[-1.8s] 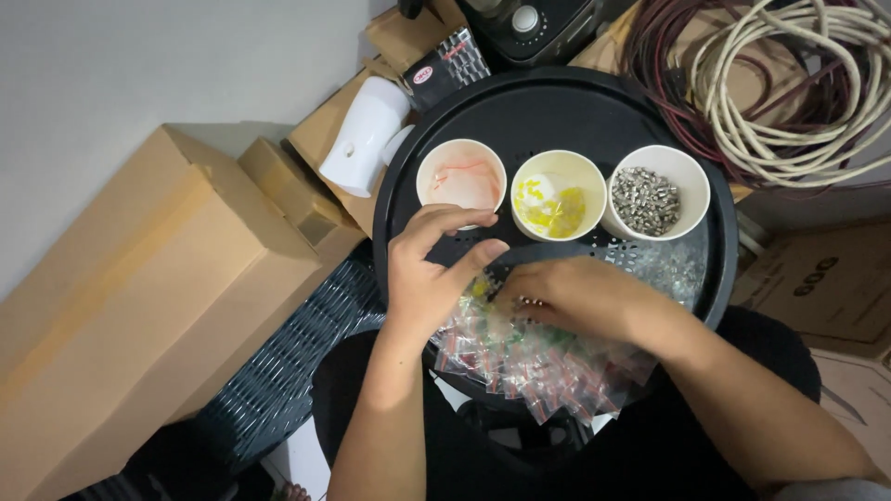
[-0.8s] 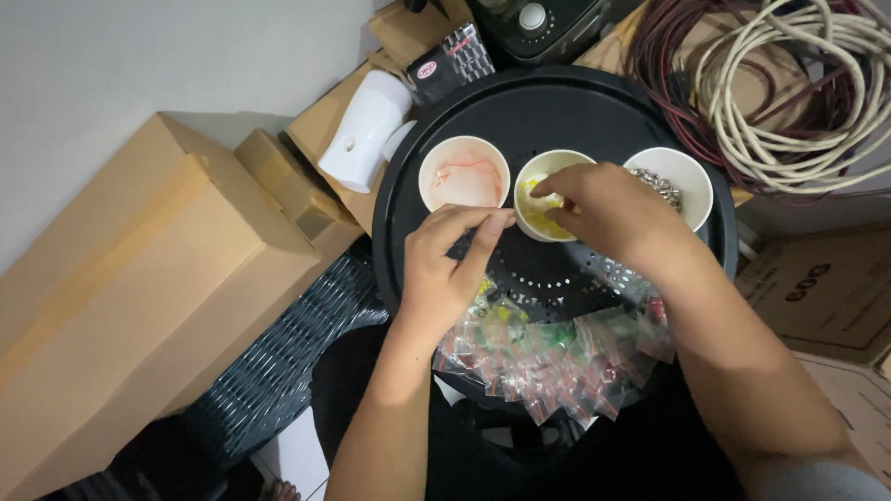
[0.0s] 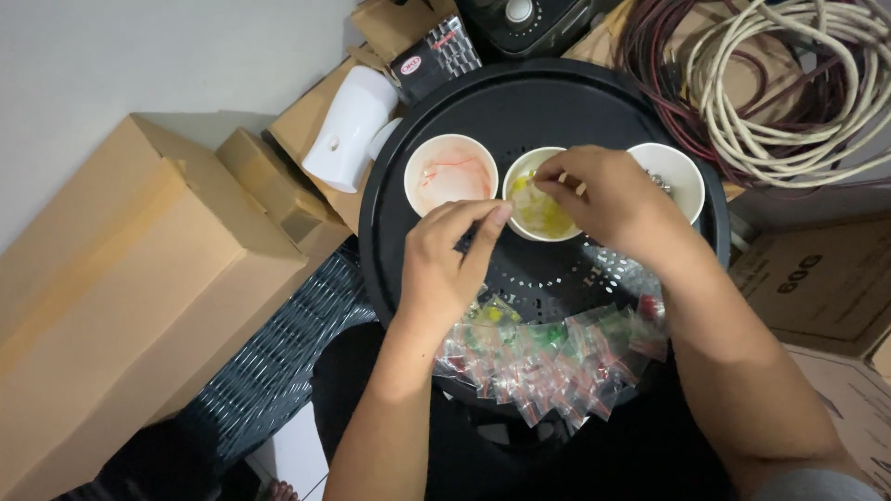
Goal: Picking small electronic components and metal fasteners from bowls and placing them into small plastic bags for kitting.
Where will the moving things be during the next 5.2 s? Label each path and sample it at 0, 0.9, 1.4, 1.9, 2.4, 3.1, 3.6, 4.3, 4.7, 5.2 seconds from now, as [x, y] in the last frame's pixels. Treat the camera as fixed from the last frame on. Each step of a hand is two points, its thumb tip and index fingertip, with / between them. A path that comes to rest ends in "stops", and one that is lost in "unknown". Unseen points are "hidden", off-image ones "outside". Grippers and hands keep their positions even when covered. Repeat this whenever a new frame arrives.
small bunch of yellow LEDs: [530, 181] [560, 152] [557, 157] [555, 190] [548, 187] [542, 188] [566, 171] [562, 174] [553, 180] [539, 198]
yellow LED: hidden hidden hidden [530, 197] [531, 197] [526, 198] [504, 235] hidden hidden hidden
left hand: [504, 208]/[510, 207] [537, 219]/[516, 193] [537, 207]/[532, 201] [523, 199]/[520, 191] [526, 201]/[523, 195] [520, 196]/[517, 195] [502, 242]/[496, 239] [475, 252]/[472, 264] [515, 227]/[507, 206] [518, 214]/[518, 203]
right hand: [554, 186]/[538, 177] [580, 166]/[571, 160] [572, 171]/[566, 167] [567, 199]/[569, 179] [559, 195]/[552, 181] [553, 196]/[546, 191] [581, 173]/[576, 170] [582, 175]/[572, 168] [565, 182]/[558, 178] [549, 204]/[541, 204]

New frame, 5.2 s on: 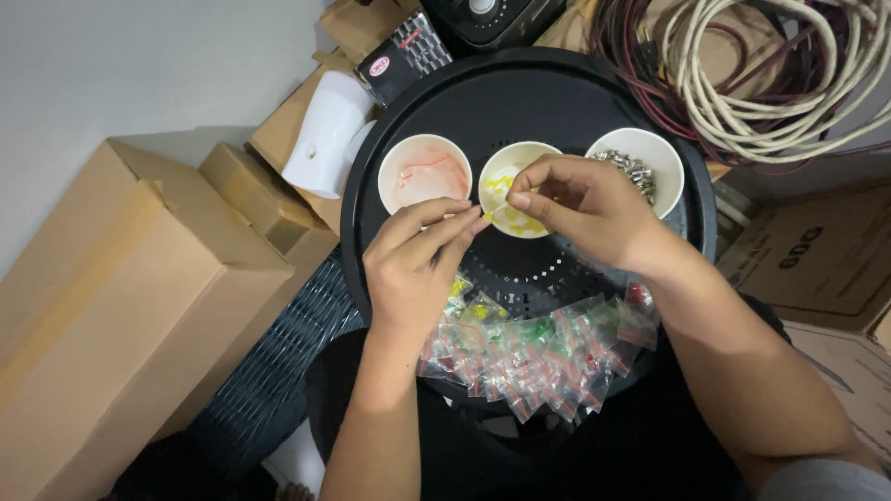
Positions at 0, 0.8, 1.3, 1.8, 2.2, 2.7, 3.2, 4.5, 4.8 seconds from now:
small bunch of yellow LEDs: [508, 196] [526, 159] [531, 159] [531, 158] [529, 157] [526, 160] [527, 161] [509, 197] [519, 179]
yellow LED: [487, 213] [468, 241] [469, 242] [469, 242] [469, 242] [469, 242] hidden hidden hidden
left hand: [483, 216]/[480, 205] [462, 258]/[465, 257] [464, 261]/[465, 258] [462, 266]/[463, 266] [456, 266]/[455, 266] [464, 277]/[460, 259] [460, 259]/[465, 253] [501, 220]/[499, 218] [493, 244]/[495, 241]
right hand: [518, 202]/[511, 202] [537, 163]/[537, 152] [538, 169]/[538, 155] [543, 165]/[539, 154] [544, 166]/[540, 153] [538, 171]/[535, 156] [541, 170]/[534, 155] [518, 208]/[516, 193] [529, 187]/[523, 170]

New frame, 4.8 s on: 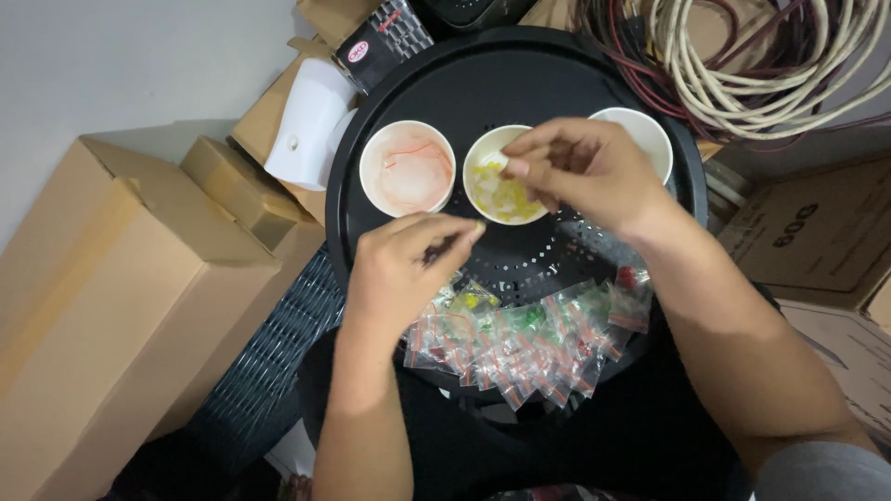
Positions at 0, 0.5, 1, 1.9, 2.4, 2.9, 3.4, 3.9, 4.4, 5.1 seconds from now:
small bunch of yellow LEDs: [503, 164] [517, 152] [508, 150] hidden hidden hidden hidden hidden hidden hidden
yellow LED: hidden hidden hidden hidden hidden [483, 192] [481, 180] [474, 192] [462, 249] hidden
left hand: [476, 232]/[479, 228] [451, 250]/[457, 248] [454, 251]/[459, 244] [477, 244]/[467, 237] [485, 229]/[477, 231] [475, 211]/[473, 210] [481, 194]/[478, 189] [467, 192]/[464, 188] [454, 254]/[452, 260] [454, 262]/[440, 277]
right hand: [512, 172]/[506, 155] [522, 154]/[523, 143] [514, 153]/[513, 141] [509, 194]/[493, 188] [504, 185]/[507, 180] [493, 190]/[483, 182] [491, 179]/[483, 163] [494, 196]/[486, 177] [517, 142]/[516, 133] [511, 145]/[510, 141]

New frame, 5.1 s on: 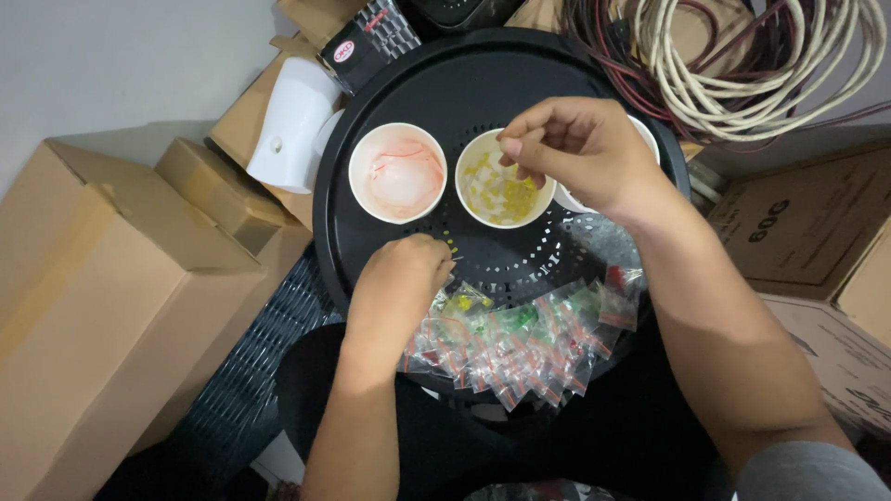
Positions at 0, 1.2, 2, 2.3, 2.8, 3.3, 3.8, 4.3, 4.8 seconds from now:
yellow LED: hidden [482, 183] [485, 201] [482, 201] [472, 264] hidden hidden hidden hidden
yellow LED: hidden hidden hidden hidden [512, 182] [543, 130] [525, 157] [482, 215] [477, 216]
left hand: [445, 265]/[432, 279] [468, 226]/[470, 222] [475, 208]/[474, 197] [475, 209]/[472, 201] [465, 267]/[462, 269] [457, 271]/[437, 287] [498, 249]/[479, 248] [483, 225]/[483, 219] [478, 223]/[473, 218]
right hand: [504, 149]/[502, 144] [493, 192]/[487, 177] [497, 201]/[486, 198] [496, 204]/[490, 210] [515, 187]/[519, 175] [546, 143]/[544, 125] [530, 166]/[532, 120] [496, 214]/[477, 174] [493, 223]/[471, 181]

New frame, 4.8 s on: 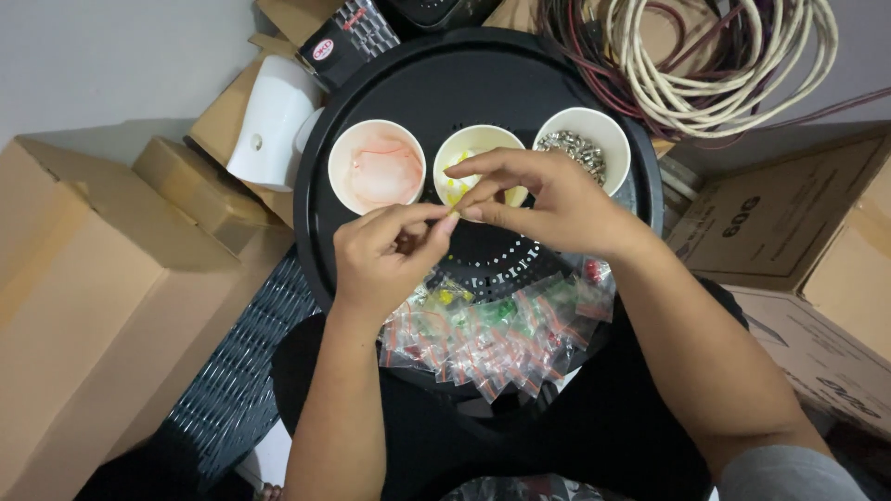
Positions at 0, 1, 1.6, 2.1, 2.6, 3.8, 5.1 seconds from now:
yellow LED: [454, 209] [457, 255] hidden hidden hidden hidden hidden
left hand: [455, 216]/[450, 210] [452, 254]/[456, 250] [464, 263]/[459, 244] [473, 269]/[461, 260] [458, 268]/[458, 263] [437, 215]/[437, 215] [509, 298]/[473, 271]
right hand: [469, 215]/[447, 174] [484, 166]/[475, 139] [472, 188]/[461, 172] [473, 192]/[463, 184] [471, 185]/[462, 168] [485, 208]/[455, 174] [474, 191]/[465, 174]

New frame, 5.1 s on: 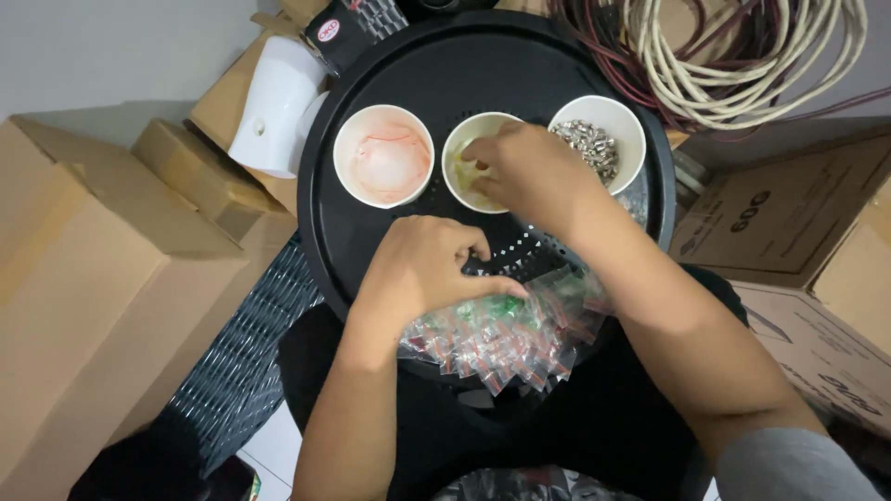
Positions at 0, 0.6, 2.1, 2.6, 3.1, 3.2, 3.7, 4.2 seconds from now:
yellow LED: hidden hidden [498, 171] [463, 193] [473, 262] [470, 260] hidden hidden
left hand: [519, 290]/[480, 261] [499, 259]/[472, 242] [473, 220]/[470, 217] [468, 201]/[458, 195] [469, 261]/[469, 262] [465, 262]/[462, 266] [483, 262]/[475, 267] [509, 265]/[485, 253]
right hand: [482, 180]/[473, 162] [480, 183]/[462, 163] [510, 170]/[501, 146] [467, 184]/[460, 174] [484, 132]/[480, 121] [480, 140]/[479, 129] [480, 135]/[476, 125] [478, 184]/[477, 172]

